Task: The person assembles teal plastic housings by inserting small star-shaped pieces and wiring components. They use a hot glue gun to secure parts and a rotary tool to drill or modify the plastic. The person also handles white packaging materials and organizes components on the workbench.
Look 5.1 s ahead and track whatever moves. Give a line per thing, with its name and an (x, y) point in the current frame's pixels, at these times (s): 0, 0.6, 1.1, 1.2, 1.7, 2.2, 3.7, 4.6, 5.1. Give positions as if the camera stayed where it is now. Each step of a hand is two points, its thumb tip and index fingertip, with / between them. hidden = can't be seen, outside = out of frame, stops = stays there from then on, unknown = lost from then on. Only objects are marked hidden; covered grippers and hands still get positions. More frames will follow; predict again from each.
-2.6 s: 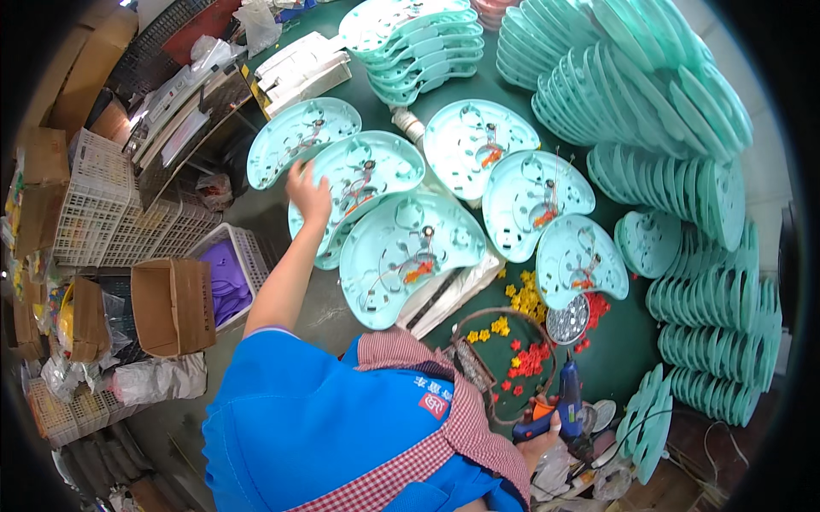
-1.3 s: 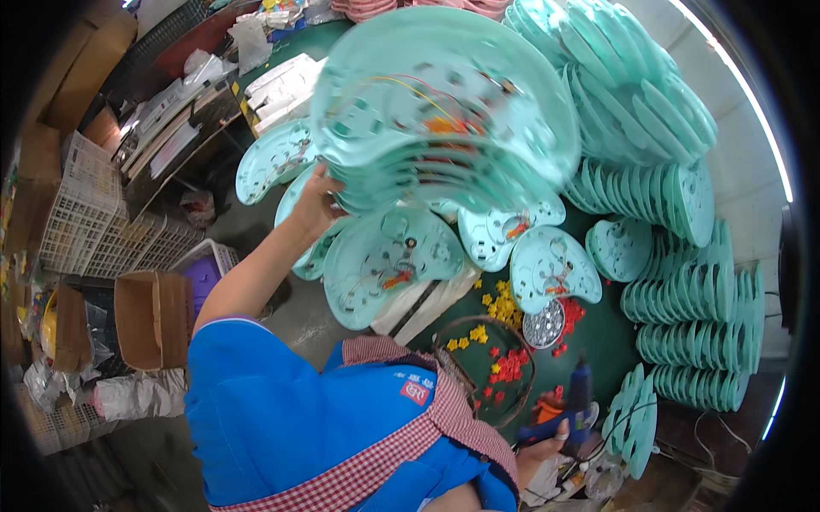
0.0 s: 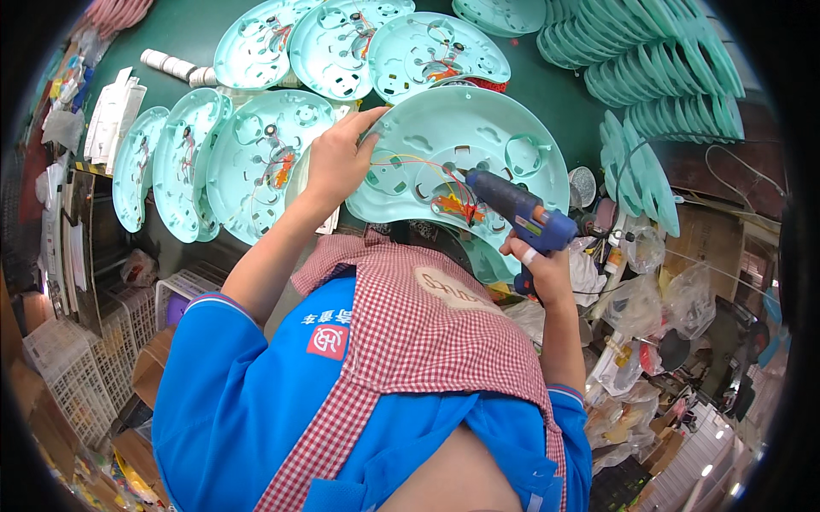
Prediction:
blue hot glue gun: (523, 214) (551, 227) (576, 228) (563, 215) (502, 210) (537, 241) (513, 227) (483, 214) (496, 208)
teal wired housing: (461, 156) (457, 156) (303, 42) (242, 43) (244, 59) stops
teal wired housing: hidden hidden (449, 179) (449, 179) (451, 171) (458, 171) (324, 63) stops
teal wired housing: hidden hidden hidden hidden hidden hidden (453, 176) (424, 55) (424, 55)
left hand: (376, 136)/(385, 110) (379, 133)/(387, 113) (222, 102)/(212, 87) (225, 85)/(214, 78) (377, 157)/(381, 137) (373, 154)/(378, 135) (372, 152)/(382, 133) (380, 123)/(370, 98) (369, 159)/(374, 142)
right hand: (514, 241)/(520, 214) (538, 249)/(548, 226) (570, 263)/(570, 230) (557, 249)/(562, 218) (495, 232)/(505, 205) (525, 263)/(538, 238) (502, 248)/(512, 228) (475, 237)/(483, 214) (487, 232)/(502, 211)

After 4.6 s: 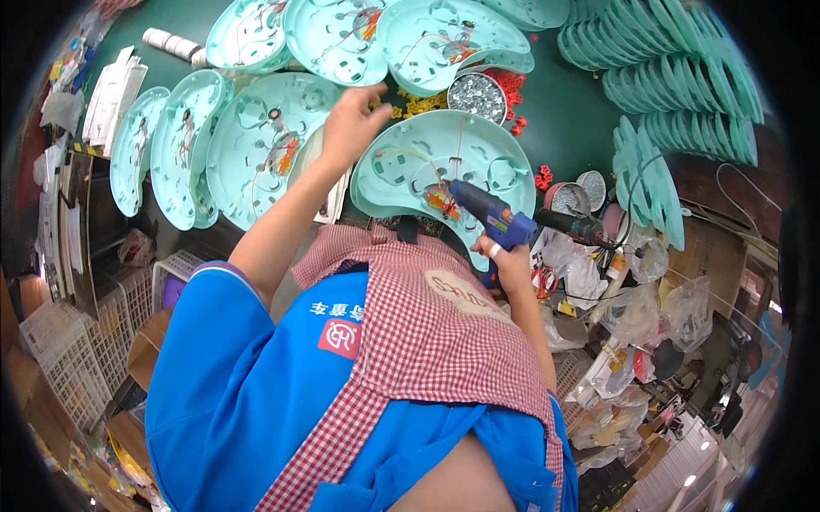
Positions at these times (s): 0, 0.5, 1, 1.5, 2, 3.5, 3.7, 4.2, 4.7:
blue hot glue gun: (493, 215) (506, 209) (514, 235) (475, 203) (498, 208) (462, 191) (487, 196) (494, 212) (486, 211)
teal wired housing: (448, 173) (452, 173) (457, 175) (256, 153) stops
small stack of teal wired housings: (187, 148) (187, 148) (187, 148) (187, 148) (187, 148) (169, 136) stops
left hand: (391, 114)/(382, 86) (377, 151)/(384, 132) (384, 146)/(402, 127) (240, 227)/(216, 218) (274, 185)/(264, 156) (162, 198)/(161, 199) (162, 203)/(161, 205) (172, 206)/(154, 199) (229, 180)/(223, 161)
right hand: (484, 239)/(493, 214) (495, 233)/(511, 211) (501, 257)/(513, 239) (466, 222)/(478, 199) (488, 227)/(501, 209) (455, 210)/(462, 190) (475, 212)/(485, 194) (484, 227)/(485, 221) (476, 227)/(483, 220)

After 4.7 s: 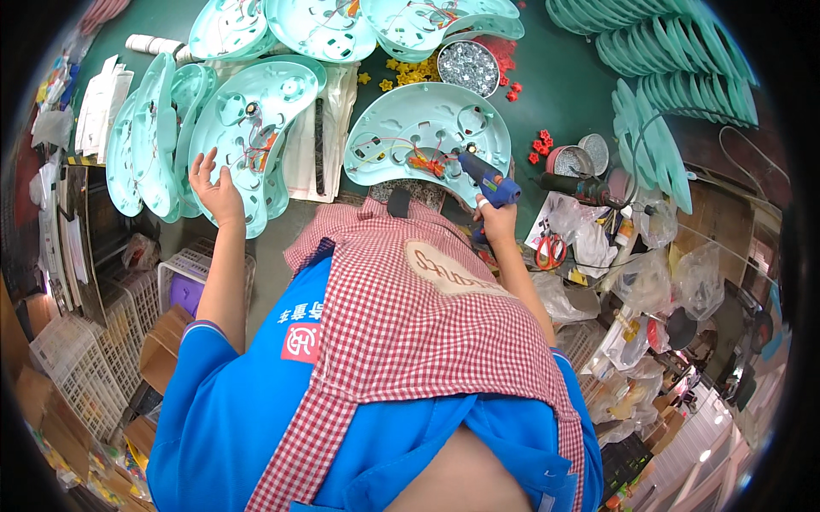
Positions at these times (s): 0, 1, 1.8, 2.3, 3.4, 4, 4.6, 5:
blue hot glue gun: (487, 179) (572, 284) (693, 231) (669, 207) hidden hidden hidden hidden
teal wired housing: (428, 133) (428, 133) (428, 133) (428, 133) (424, 129) (436, 6) (423, 11) (429, 4)
left hand: (223, 168)/(215, 150) (541, 229)/(541, 224) (482, 215)/(486, 206) (446, 213)/(443, 205) (351, 118)/(346, 115) (374, 20)/(357, 8) (381, 57)/(340, 34) (387, 49)/(350, 20)
right hand: (478, 196)/(485, 189) (550, 292)/(563, 280) (687, 233)/(689, 240) (661, 212)/(666, 220) (582, 235)/(581, 227) (547, 78)/(540, 74) (526, 19)/(508, 23) (534, 16)/(511, 20)

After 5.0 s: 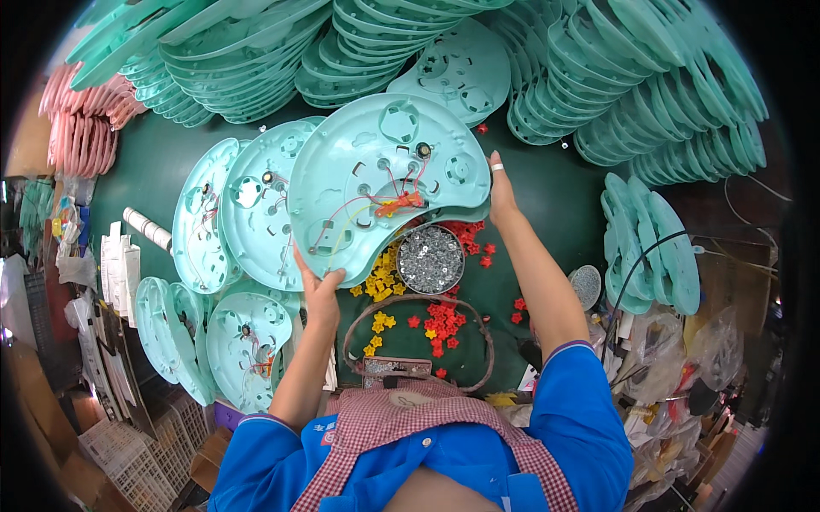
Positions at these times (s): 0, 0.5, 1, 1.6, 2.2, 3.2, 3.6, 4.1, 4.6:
teal wired housing: (260, 205) (260, 205) (260, 205) (260, 205) (260, 205) (260, 205) (260, 205) (260, 205) (285, 198)
teal wired housing: (382, 173) (310, 194) (295, 187) (303, 187) (273, 203) (475, 154) (471, 69) stops
small stack of bare teal housings: (457, 70) (457, 70) (457, 70) (457, 70) (495, 181) (556, 223) stops
pile of red star pieces: (466, 234) (466, 234) (450, 216) (484, 264) stops
left hand: (341, 273)/(302, 236) (259, 319)/(261, 279) (251, 315)/(252, 280) (254, 317)/(257, 279) (236, 334)/(237, 294) (371, 109)/(379, 105) (393, 161)/(392, 133) (289, 308)/(259, 296) (285, 295)/(251, 272)
right hand: (495, 151)/(474, 157) (487, 151)/(475, 145) (464, 203)/(456, 183) (476, 137)/(476, 134) (525, 228)/(514, 224) (471, 270)/(482, 240) (457, 130)/(468, 121) (356, 173)/(359, 167) (324, 217)/(337, 187)

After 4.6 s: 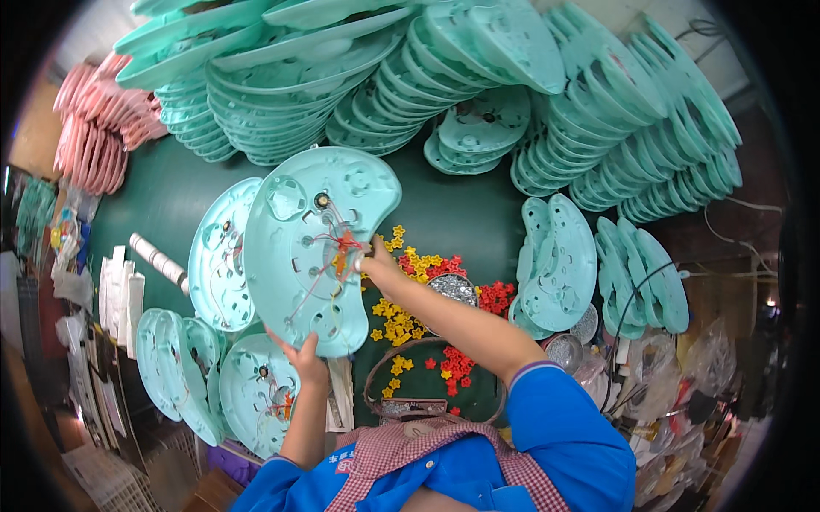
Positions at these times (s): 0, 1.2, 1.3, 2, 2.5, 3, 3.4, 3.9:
teal wired housing: (311, 243) (624, 46) (647, 57) hidden hidden hidden (639, 43) (639, 43)
teal wired housing: (259, 390) (259, 390) (259, 390) (266, 397) (311, 340) (688, 51) hidden (741, 138)
small stack of teal wired housings: (190, 378) (190, 378) (190, 378) (190, 378) (204, 363) (186, 380) (193, 337) (308, 261)
left hand: (309, 338)/(271, 314) (224, 371)/(230, 355) (214, 397)/(212, 385) (269, 441)/(266, 428) (208, 417)/(213, 403) (216, 440)/(213, 422) (229, 437)/(229, 410) (278, 395)/(278, 364)
right hand: (348, 263)/(356, 236) (639, 63)/(666, 68) (643, 73)/(665, 76) (304, 326)/(307, 307) (460, 328)/(442, 309) (717, 153)/(695, 127) (766, 180)/(753, 173) (738, 159)/(748, 177)

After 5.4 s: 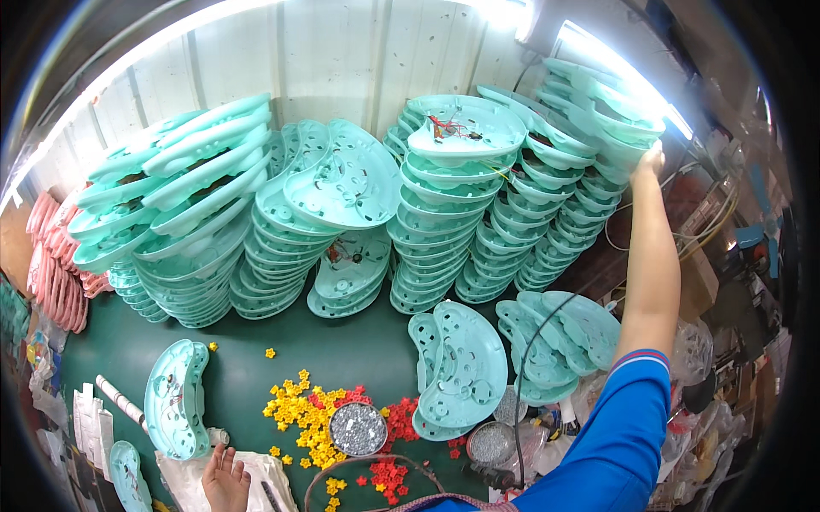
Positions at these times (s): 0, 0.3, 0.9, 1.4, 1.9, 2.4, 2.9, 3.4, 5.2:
teal wired housing: (176, 397) (176, 397) (176, 397) (176, 397) (173, 420) (192, 475) (256, 482) (297, 511) (587, 118)
small stack of teal wired housings: (609, 109) (605, 110) (581, 104) hidden hidden hidden hidden hidden hidden
teal wired housing: (128, 476) (128, 476) (128, 476) (128, 476) (128, 476) (128, 476) (140, 484) (210, 468) (589, 90)
left hand: (208, 456)/(215, 446) (219, 445)/(227, 434) (216, 471)/(223, 457) (184, 475)/(193, 469) (173, 478)/(168, 455) (151, 491)/(159, 476) outside (143, 499)/(136, 487) (221, 446)/(231, 441)
right hand: (651, 138)/(644, 144) (619, 137)/(643, 129) (600, 135)/(600, 128) (450, 146)/(436, 129) (265, 391)/(269, 378) (252, 434)/(256, 428) (296, 467)/(299, 460) (292, 474)/(287, 466) (605, 116)/(599, 126)

